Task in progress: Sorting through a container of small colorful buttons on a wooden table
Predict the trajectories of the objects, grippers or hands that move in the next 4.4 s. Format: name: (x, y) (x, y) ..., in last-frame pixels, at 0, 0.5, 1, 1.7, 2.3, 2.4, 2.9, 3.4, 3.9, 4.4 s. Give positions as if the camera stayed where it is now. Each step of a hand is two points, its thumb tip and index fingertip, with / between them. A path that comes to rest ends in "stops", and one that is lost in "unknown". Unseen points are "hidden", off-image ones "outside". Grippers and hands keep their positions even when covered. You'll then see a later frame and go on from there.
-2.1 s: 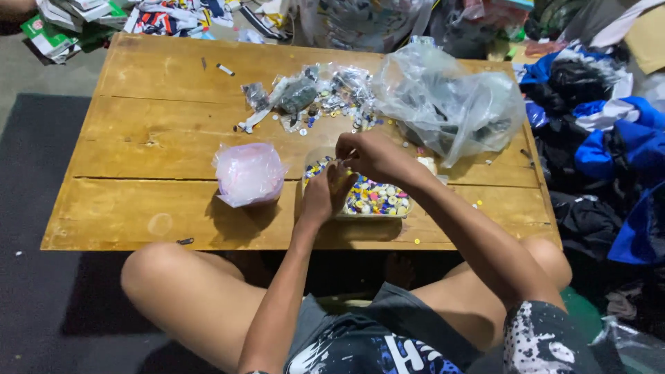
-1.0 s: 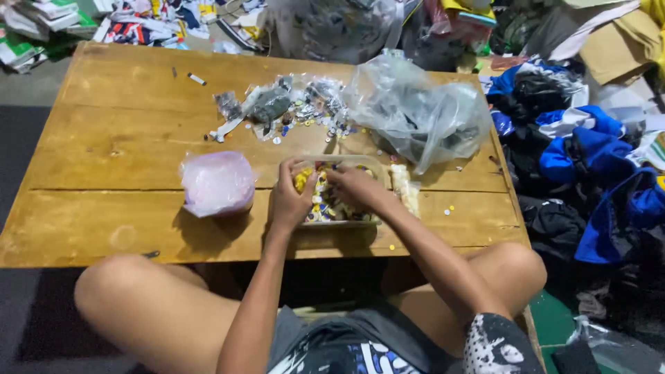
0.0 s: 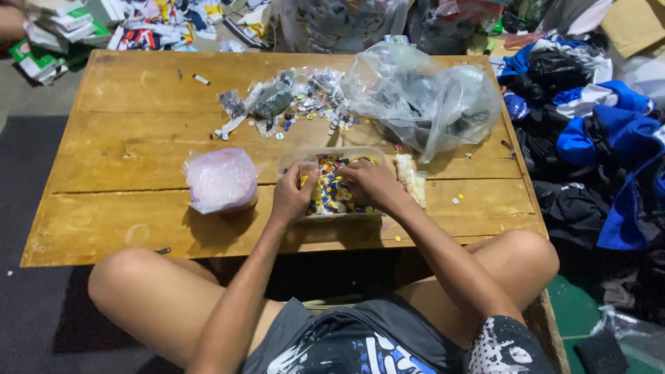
right hand: (349, 184)/(342, 177) (361, 170)/(351, 164) (340, 182)/(333, 174) (357, 170)/(342, 155) (352, 169)/(345, 155) (354, 171)/(345, 159) (346, 187)/(338, 180) (349, 176)/(342, 165) (348, 168)/(348, 164) (350, 183)/(348, 175)

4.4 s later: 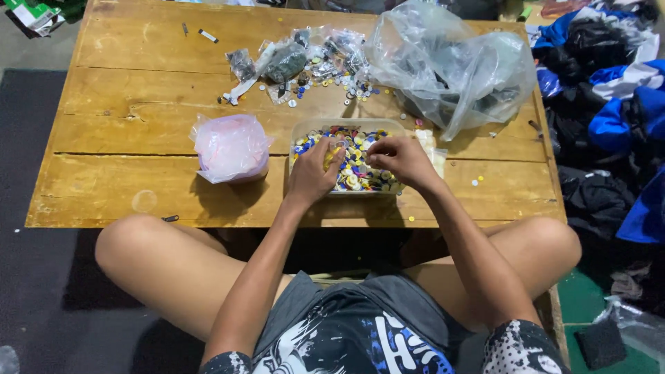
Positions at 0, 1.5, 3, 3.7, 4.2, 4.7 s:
right hand: (367, 161)/(365, 152) (358, 180)/(357, 154) (370, 151)/(362, 130) (361, 153)/(359, 135) (363, 143)/(361, 138) (365, 155)/(358, 134)

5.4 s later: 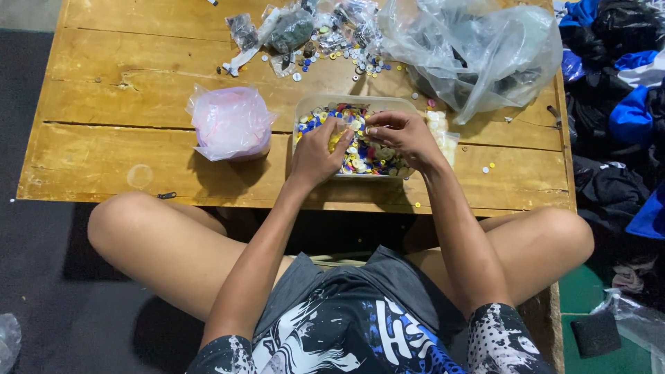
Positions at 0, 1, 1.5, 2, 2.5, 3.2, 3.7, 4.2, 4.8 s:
left hand: (352, 133)/(346, 132) (360, 146)/(351, 139) (355, 138)/(349, 128) (357, 156)/(352, 144) (356, 143)/(351, 135) stops
right hand: (369, 132)/(369, 119) (376, 122)/(370, 112) (383, 117)/(375, 107) (359, 131)/(355, 118) (383, 127)/(378, 113) (367, 145)/(361, 129) (374, 121)/(370, 115) (380, 131)/(370, 121) (381, 126)/(375, 113)

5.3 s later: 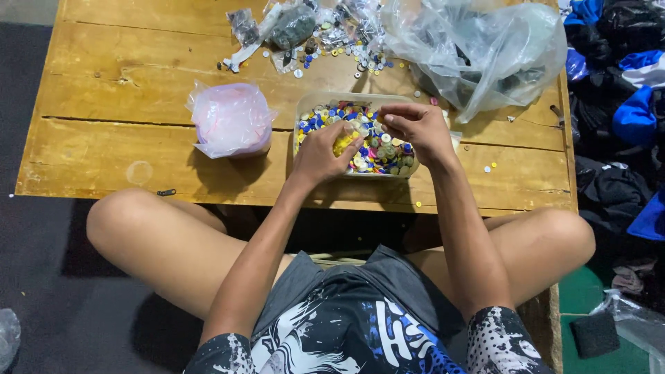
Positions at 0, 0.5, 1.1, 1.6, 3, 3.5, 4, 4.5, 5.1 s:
small clear bag of yellow buttons: (346, 140) (348, 143) (345, 143) (347, 138) (328, 129) stops
left hand: (360, 145)/(352, 137) (363, 149)/(357, 137) (361, 150)/(351, 139) (354, 149)/(353, 130) (344, 121)/(340, 113) stops
right hand: (385, 119)/(384, 107) (379, 112)/(373, 102) (380, 128)/(357, 114) (376, 127)/(353, 106) (373, 134)/(366, 123) (391, 129)/(374, 117) (361, 149)/(353, 142) (376, 128)/(366, 123) (388, 121)/(375, 114)

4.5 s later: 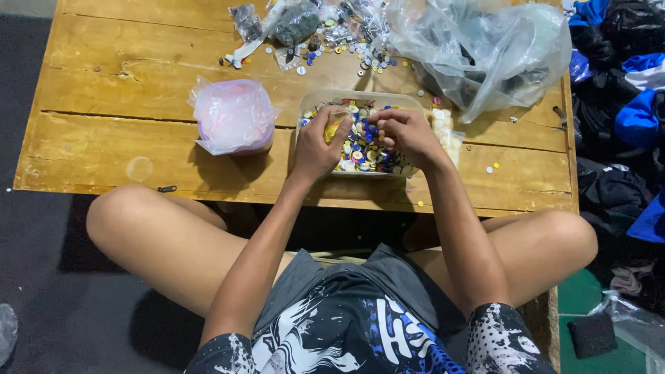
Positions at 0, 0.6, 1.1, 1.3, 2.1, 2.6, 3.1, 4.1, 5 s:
small clear bag of yellow buttons: (335, 127) (335, 128) (335, 127) (336, 127) (336, 129) (338, 129) (344, 134) (349, 140) (347, 135)
left hand: (352, 120)/(347, 112) (353, 119)/(348, 111) (353, 120)/(349, 111) (354, 119)/(350, 111) (354, 122)/(350, 115) (356, 124)/(351, 116) (362, 132)/(356, 123) (364, 145)/(361, 129) (363, 137)/(359, 126)
right hand: (379, 126)/(369, 120) (391, 119)/(378, 112) (374, 147)/(365, 147) (373, 156)/(364, 146) (381, 120)/(379, 117) (383, 126)/(380, 115) (385, 125)/(379, 111) (370, 120)/(367, 111) (389, 102)/(392, 95)

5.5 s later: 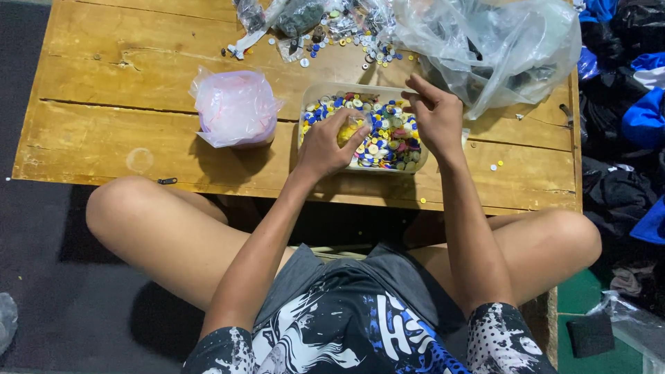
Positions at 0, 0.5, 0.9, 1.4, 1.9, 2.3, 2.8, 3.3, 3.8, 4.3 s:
left hand: (367, 131)/(363, 118) (367, 129)/(362, 117) (366, 129)/(362, 118) (366, 129)/(361, 117) (366, 129)/(361, 118) (366, 128)/(362, 118) (362, 118)/(357, 109) stops
right hand: (412, 99)/(410, 74) (381, 132)/(384, 110) (381, 128)/(376, 116) (396, 127)/(381, 105) (386, 119)/(385, 107) (398, 112)/(392, 98) (370, 132)/(369, 118) (394, 117)/(381, 107) (390, 121)/(381, 106) (385, 121)/(380, 112)

